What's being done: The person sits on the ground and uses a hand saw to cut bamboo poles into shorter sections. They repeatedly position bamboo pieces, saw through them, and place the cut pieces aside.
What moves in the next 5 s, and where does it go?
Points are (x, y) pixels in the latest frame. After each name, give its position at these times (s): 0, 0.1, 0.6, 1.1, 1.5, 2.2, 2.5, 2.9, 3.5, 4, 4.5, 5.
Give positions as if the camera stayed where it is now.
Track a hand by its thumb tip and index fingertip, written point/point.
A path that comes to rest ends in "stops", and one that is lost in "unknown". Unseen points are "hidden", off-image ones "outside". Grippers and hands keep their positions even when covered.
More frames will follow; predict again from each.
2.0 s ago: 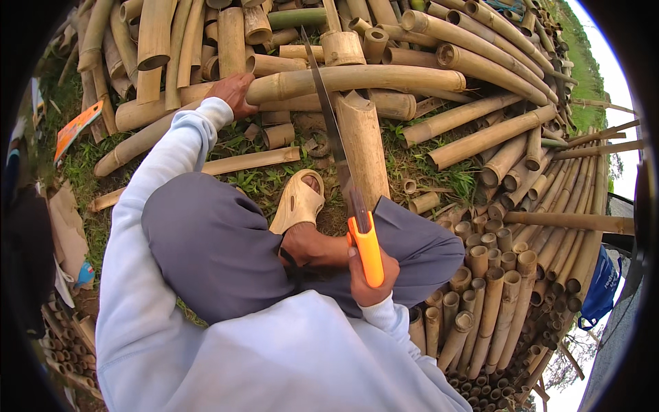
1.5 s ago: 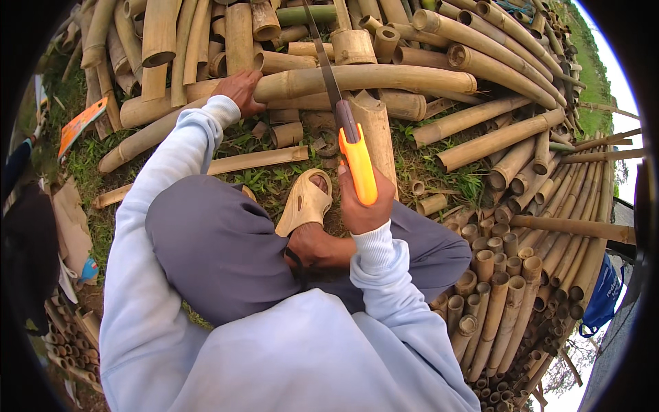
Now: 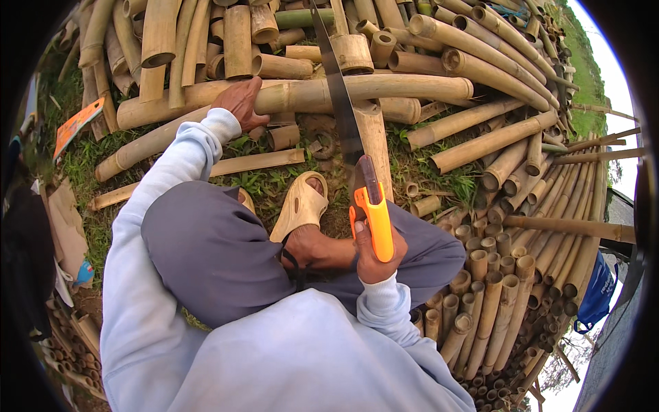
hand saw with orange handle: (358, 154) (352, 152) (337, 137) (344, 168) (337, 156) (334, 145) (336, 132) (362, 132) (465, 157) (473, 139) stops
bamboo pole, main length: (196, 119) (195, 119) (197, 118) (196, 116) (192, 115) (191, 118) (191, 116) (198, 113) (208, 109) (198, 119) stops
short bamboo end piece: (404, 85) (403, 85) (403, 84) (401, 79) (397, 80) (398, 79) (399, 79) (406, 83) (410, 80) (397, 85) (420, 85) (416, 38)
left hand: (266, 115)/(257, 87) (266, 115)/(256, 89) (266, 115)/(256, 94) (263, 112)/(256, 90) (263, 114)/(259, 88) (263, 111)/(257, 87) (262, 112)/(258, 86) (266, 106)/(262, 82) (260, 110)/(258, 83) (260, 117)/(255, 90) (262, 119)/(267, 76) (258, 118)/(262, 71)
right hand: (358, 225)/(363, 210) (353, 224)/(358, 210) (342, 209)/(346, 203) (344, 233)/(349, 231) (342, 230)/(348, 215) (340, 213)/(343, 205) (340, 209)/(343, 200) (346, 205)/(351, 196) (419, 167)/(430, 169) (450, 73)/(436, 77) (463, 70)/(463, 72) (417, 24)/(454, 27)

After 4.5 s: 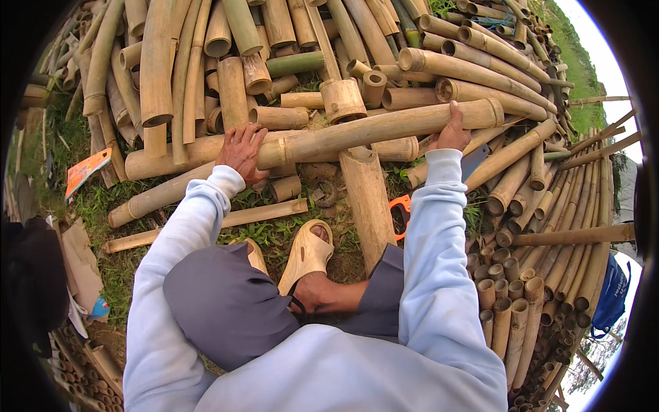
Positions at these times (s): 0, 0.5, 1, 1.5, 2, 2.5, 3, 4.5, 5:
bamboo pole, main length: (202, 175) (205, 179) (209, 181) (184, 193) (208, 178) (234, 172) (560, 303) (486, 378) (495, 404)
short bamboo end piece: (414, 122) (391, 78) (417, 206) (385, 139) (336, 60) stops
left hand: (264, 171)/(264, 129) (260, 170)/(258, 123) (257, 176)/(244, 138) (203, 209)/(184, 181) (204, 190)/(200, 158) (197, 196)/(199, 165) (476, 261)/(527, 212) (387, 249)/(407, 224) (381, 337)/(457, 311)
right hand: (454, 101)/(455, 102) (392, 78)/(433, 69) (480, 218)/(473, 215) unknown

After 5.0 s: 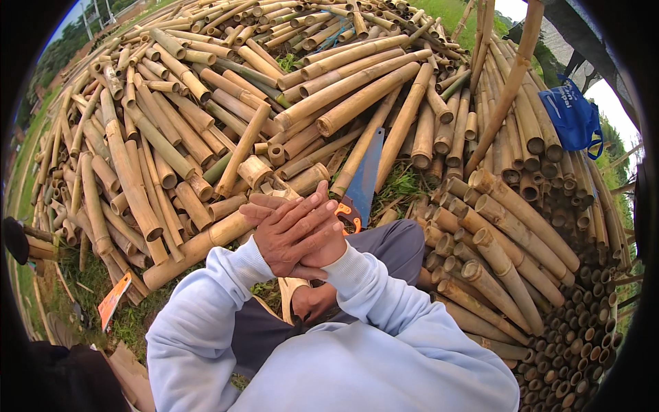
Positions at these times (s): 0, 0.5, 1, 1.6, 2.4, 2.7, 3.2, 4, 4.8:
long thick bamboo pole: (352, 84) (352, 84) (340, 89) (335, 90) (271, 169) (223, 215) (206, 236) (190, 254) (190, 254)
thin split bamboo measuring strip: (237, 277) (237, 277) (237, 277) (237, 277) (237, 277) (237, 277) (237, 277) (200, 318) (166, 288)
left hand: (321, 278)/(336, 221) (228, 200)/(228, 189) (226, 263)/(226, 255) (184, 272)/(181, 264) (222, 252)/(210, 233) (184, 297)/(171, 273) (150, 323)/(139, 302) (189, 317)/(198, 328) (150, 296)/(158, 302)
right hand: (322, 175)/(259, 185) (347, 191)/(344, 189) (300, 108)/(313, 126) (306, 103)/(303, 107) (206, 292)/(206, 281) (291, 197)/(289, 190) (277, 209)/(273, 201) (274, 268)/(261, 261) (220, 241)/(205, 234)

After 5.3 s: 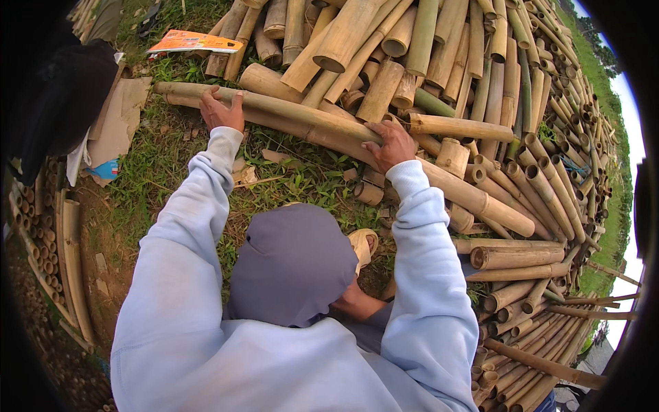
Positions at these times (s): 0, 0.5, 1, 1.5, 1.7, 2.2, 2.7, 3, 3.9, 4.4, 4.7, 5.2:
hand saw with orange handle: (466, 268) (466, 268) (448, 264) (447, 265) (455, 271) (502, 319) (502, 290) (448, 228) (411, 250) (410, 255) (443, 196) (437, 203)
long thick bamboo pole: (355, 147) (377, 159) (399, 169) (408, 173) (409, 173) (396, 175) (404, 173) (413, 179) (410, 173) (409, 174) (416, 178) (414, 178)
thin split bamboo measuring strip: (276, 107) (286, 111) (302, 118) (312, 116) (311, 114) (289, 110) (297, 118) (311, 125) (310, 122) (307, 122) (317, 122) (316, 122)
left hand: (244, 95)/(225, 90) (348, 161)/(354, 125) (338, 151)/(353, 121) (336, 149)/(350, 120) (338, 148)/(351, 122) (339, 148)/(351, 121) (366, 159)/(375, 136) (379, 167)/(390, 146) (380, 167)/(388, 144) (378, 169)/(386, 145) (385, 170)/(394, 147) (384, 170)/(391, 146)
right hand: (365, 147)/(368, 124) (380, 165)/(393, 143) (426, 269)/(425, 273) (410, 265)/(412, 263) (413, 269)/(422, 267) (495, 334)/(502, 326) (475, 342)/(478, 339) (417, 279)/(424, 275) (381, 292)/(388, 285) (380, 296)/(386, 291) (407, 242)/(406, 246) (401, 256)/(400, 262)

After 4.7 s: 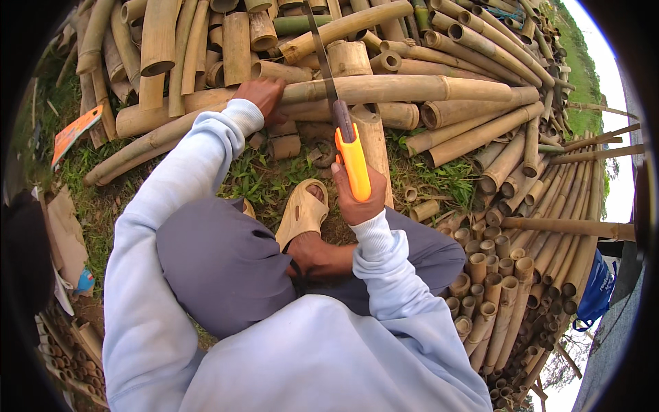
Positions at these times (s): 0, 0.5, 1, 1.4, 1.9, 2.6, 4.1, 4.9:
hand saw with orange handle: (336, 103) (339, 113) (340, 129) (351, 201) (353, 205) (338, 103) (336, 117) (351, 209)
right hand: (334, 174)/(337, 177) (338, 191)/(343, 197) (341, 210)/(345, 209) (350, 259)/(352, 243) (354, 263)/(356, 250) (335, 174)/(338, 175) (334, 191)/(338, 192) (352, 264)/(356, 247)

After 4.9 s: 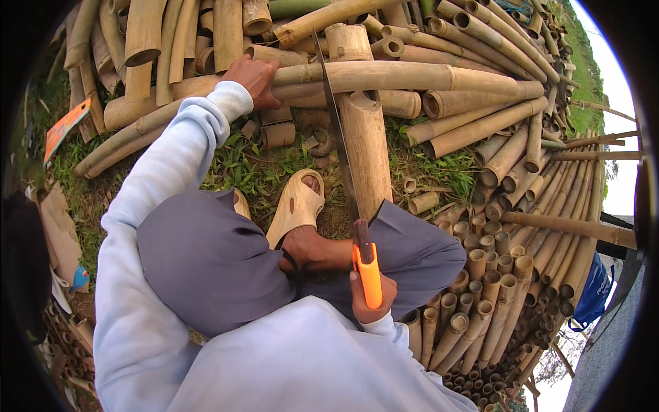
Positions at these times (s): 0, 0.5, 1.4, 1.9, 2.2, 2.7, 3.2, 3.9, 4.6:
hand saw with orange handle: (354, 206) (356, 210) (354, 205) (353, 207) (344, 128) (343, 143) (344, 166) (348, 117) (492, 141)
thin split bamboo measuring strip: (175, 111) (176, 110) (174, 111) (173, 112) (176, 108) (174, 108) (175, 108) (174, 108) (228, 87)
left hand: (275, 102)/(268, 75) (275, 103)/(270, 73) (275, 99)/(264, 76) (274, 102)/(265, 76) (277, 104)/(266, 79) (275, 100)/(263, 76) (272, 102)/(268, 72) (278, 106)/(267, 80) (288, 57)/(273, 50)
right hand: (352, 263)/(356, 246) (352, 271)/(355, 255) (351, 259)/(355, 245) (352, 260)/(357, 246) (338, 203)/(342, 193) (339, 212)/(344, 203) (340, 230)/(345, 218) (346, 192)/(352, 183) (467, 202)/(472, 192)

